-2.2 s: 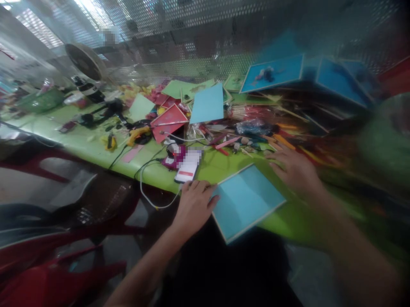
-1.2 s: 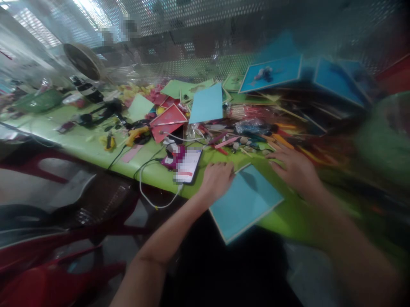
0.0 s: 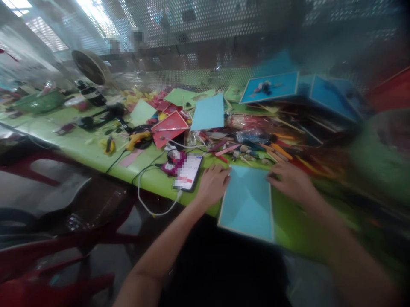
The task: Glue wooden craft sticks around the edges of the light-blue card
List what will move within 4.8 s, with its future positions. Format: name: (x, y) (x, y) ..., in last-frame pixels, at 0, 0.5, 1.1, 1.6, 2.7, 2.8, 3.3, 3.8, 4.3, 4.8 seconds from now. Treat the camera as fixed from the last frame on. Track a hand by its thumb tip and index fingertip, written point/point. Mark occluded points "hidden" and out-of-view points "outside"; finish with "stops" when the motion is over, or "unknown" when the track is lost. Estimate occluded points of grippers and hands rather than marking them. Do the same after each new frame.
thin wooden craft stick: hidden hidden hidden hidden (273, 153) (273, 155) (260, 163) (251, 168) (250, 169) (256, 158)
left hand: (228, 177)/(231, 169) (231, 169)/(233, 165) (233, 144)/(232, 145) (237, 143)/(232, 142) (259, 156)/(262, 158) (259, 158)/(263, 161) (250, 160)/(253, 157) (227, 158)/(229, 159) (228, 161)/(230, 162) (236, 159)/(239, 160)
right hand: (267, 176)/(269, 179) (267, 176)/(268, 178) (268, 173)/(269, 177) (268, 172)/(269, 176) (280, 162)/(279, 148) (279, 162)/(276, 150) (272, 168)/(270, 170) (271, 171)/(270, 173) (270, 171)/(269, 174) (269, 168)/(270, 170)

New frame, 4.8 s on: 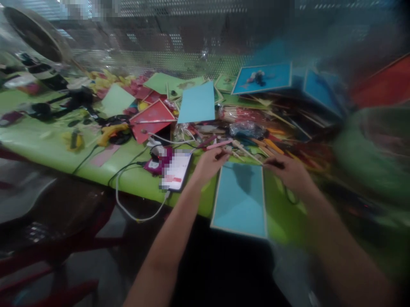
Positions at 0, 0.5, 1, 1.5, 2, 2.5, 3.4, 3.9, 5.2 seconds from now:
thin wooden craft stick: (249, 153) (285, 146) (265, 155) (246, 164) (245, 164) (246, 165) (246, 164) hidden (261, 138)
left hand: (229, 155)/(232, 156) (247, 169)/(252, 170) (232, 161)/(235, 163) (217, 153)/(222, 153) (220, 157)/(223, 158) (222, 162)/(225, 163) (223, 158)/(226, 158) (260, 161)/(259, 164) (250, 141)/(248, 147)
right hand: (263, 164)/(263, 166) (265, 160)/(269, 163) (281, 153)/(286, 140) (267, 164)/(265, 167) (263, 165)/(262, 168) (261, 165)/(261, 168) (264, 165)/(264, 168) (266, 162)/(265, 164) (260, 139)/(269, 129)

